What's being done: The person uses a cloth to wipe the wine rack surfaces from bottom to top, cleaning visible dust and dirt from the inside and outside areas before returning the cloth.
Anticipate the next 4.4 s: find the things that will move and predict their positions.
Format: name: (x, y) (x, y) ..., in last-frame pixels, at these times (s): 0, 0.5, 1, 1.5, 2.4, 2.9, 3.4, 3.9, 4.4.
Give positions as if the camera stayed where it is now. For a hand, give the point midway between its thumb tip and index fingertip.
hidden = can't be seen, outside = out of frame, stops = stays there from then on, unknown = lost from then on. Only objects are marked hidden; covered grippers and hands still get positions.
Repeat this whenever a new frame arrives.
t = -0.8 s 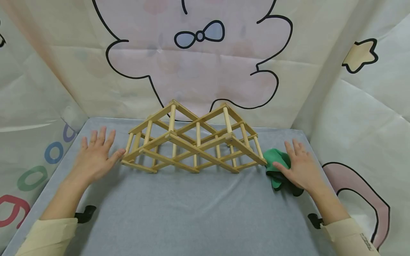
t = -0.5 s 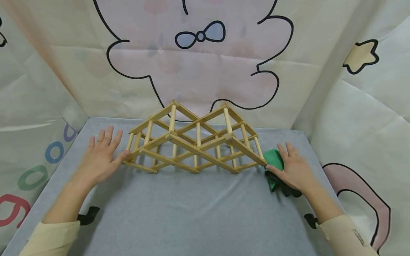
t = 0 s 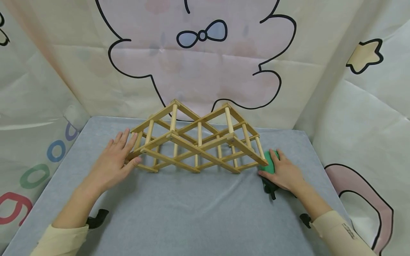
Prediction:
green cloth with dark trim: (270, 173) (271, 173) (273, 168) (282, 165) (281, 169) (278, 168) (269, 168) (254, 168) (246, 169)
left hand: (140, 146) (146, 147) (145, 148) (140, 150) (135, 155) stops
right hand: (268, 161) (270, 160) (278, 158) (288, 161) (274, 179) (270, 179) (259, 181) (247, 182) (238, 181)

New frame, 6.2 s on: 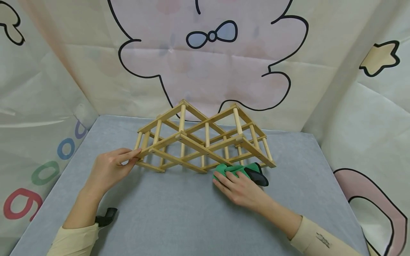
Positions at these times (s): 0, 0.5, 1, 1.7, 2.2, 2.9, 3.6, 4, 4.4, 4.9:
green cloth with dark trim: (238, 171) (229, 172) (218, 172) (201, 170) (196, 170) (184, 172) (163, 168) (164, 166) (169, 166) (179, 167)
right hand: (222, 185) (212, 185) (202, 185) (185, 182) (176, 181) (162, 184) (143, 177) (145, 171) (153, 172) (164, 173)

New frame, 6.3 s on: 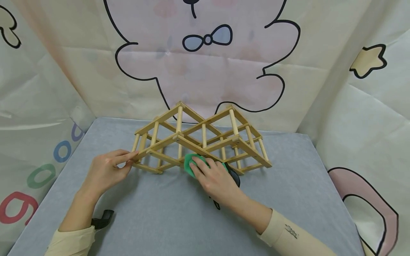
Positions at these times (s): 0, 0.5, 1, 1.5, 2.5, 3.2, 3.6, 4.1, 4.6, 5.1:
green cloth with dark trim: (206, 166) (210, 165) (225, 171) (239, 173) (253, 166) (233, 158) (223, 162) (214, 159) (195, 149) (200, 152)
right hand: (196, 171) (202, 171) (220, 175) (236, 175) (249, 168) (229, 160) (217, 166) (203, 166) (179, 157) (184, 160)

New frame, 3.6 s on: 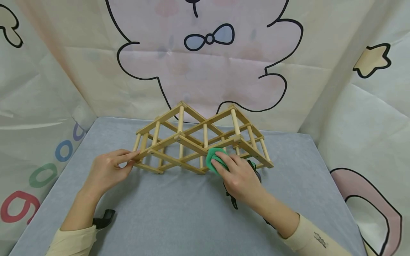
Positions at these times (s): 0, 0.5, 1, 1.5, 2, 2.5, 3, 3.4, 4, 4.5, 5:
green cloth with dark trim: (225, 162) (215, 160) (197, 149) (201, 152) (220, 158) (233, 156) (245, 157) (256, 159) (285, 140) (272, 138) (266, 134)
right hand: (219, 166) (204, 166) (181, 157) (186, 160) (209, 164) (225, 160) (238, 160) (256, 162) (287, 138) (274, 138) (263, 138)

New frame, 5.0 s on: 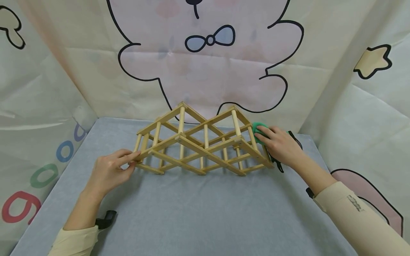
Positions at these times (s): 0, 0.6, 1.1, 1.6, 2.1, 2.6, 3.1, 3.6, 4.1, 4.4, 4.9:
green cloth with dark trim: (267, 135) (275, 138) (271, 133) (266, 122) (256, 116) (263, 122) (258, 118) (260, 100) (221, 85) (206, 101) (208, 113)
right hand: (263, 139) (269, 143) (264, 138) (260, 125) (248, 121) (256, 127) (250, 123) (251, 101) (212, 88) (198, 103) (196, 118)

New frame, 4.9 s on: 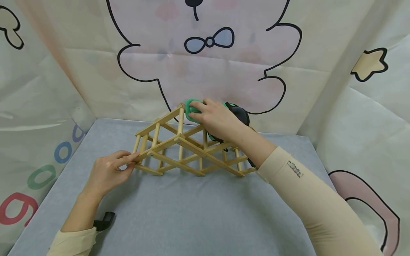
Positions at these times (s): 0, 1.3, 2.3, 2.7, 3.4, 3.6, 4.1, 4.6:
green cloth with dark trim: (208, 114) (212, 98) (278, 98) (285, 116) (286, 138) (287, 140) (296, 144) (301, 149)
left hand: (137, 160) (139, 159) (182, 135) (191, 134) (193, 138) (192, 138) (186, 134) (174, 121)
right hand: (196, 119) (205, 101) (278, 98) (287, 114) (290, 137) (291, 139) (301, 143) (306, 148)

